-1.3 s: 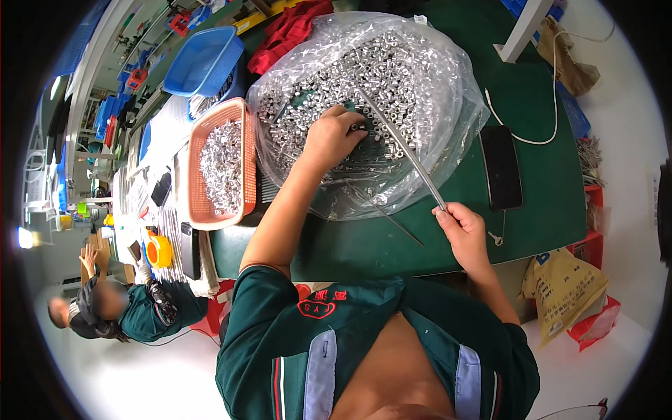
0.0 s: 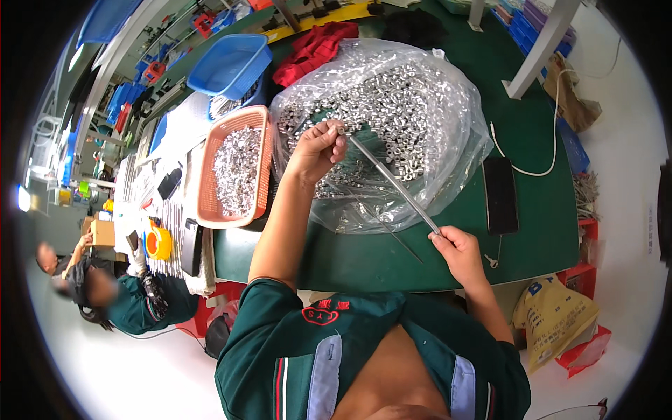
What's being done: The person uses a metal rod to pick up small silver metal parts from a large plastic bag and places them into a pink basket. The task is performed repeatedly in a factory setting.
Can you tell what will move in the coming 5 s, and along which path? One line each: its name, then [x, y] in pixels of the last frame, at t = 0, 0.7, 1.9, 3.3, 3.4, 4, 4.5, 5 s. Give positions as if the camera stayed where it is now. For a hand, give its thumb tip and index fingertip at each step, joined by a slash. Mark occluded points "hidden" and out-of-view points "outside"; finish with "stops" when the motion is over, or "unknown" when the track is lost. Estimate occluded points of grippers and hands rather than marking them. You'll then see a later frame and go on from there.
long metal rod: [394, 181] [389, 191] [418, 167] [416, 167] [416, 167] [415, 168] [414, 168] [389, 181]
small silver metal parts: hidden hidden hidden hidden hidden hidden [360, 148] [335, 133]
left hand: [332, 128]/[339, 130] [359, 173]/[366, 164] [355, 149]/[354, 140] [357, 151]/[358, 141] [355, 151]/[355, 141] [353, 146]/[352, 140] [359, 151]/[358, 144] [328, 129]/[335, 130]

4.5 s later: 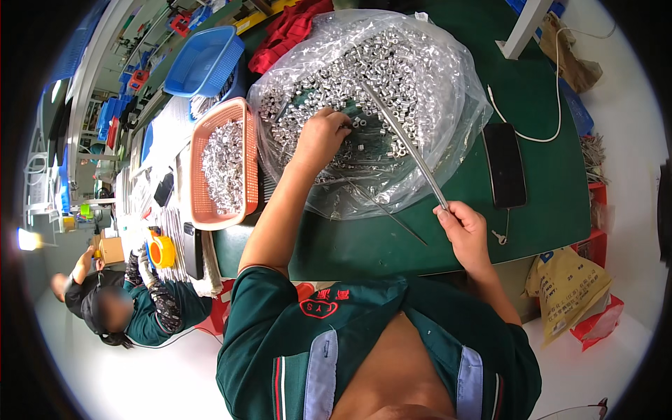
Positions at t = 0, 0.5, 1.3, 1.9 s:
long metal rod: [407, 142] [382, 158] [381, 172] [397, 148]
small silver metal parts: [348, 126] [317, 114] hidden hidden
left hand: [347, 130]/[346, 122] [309, 112]/[317, 112] [337, 145]/[342, 140] [363, 146]/[359, 139]

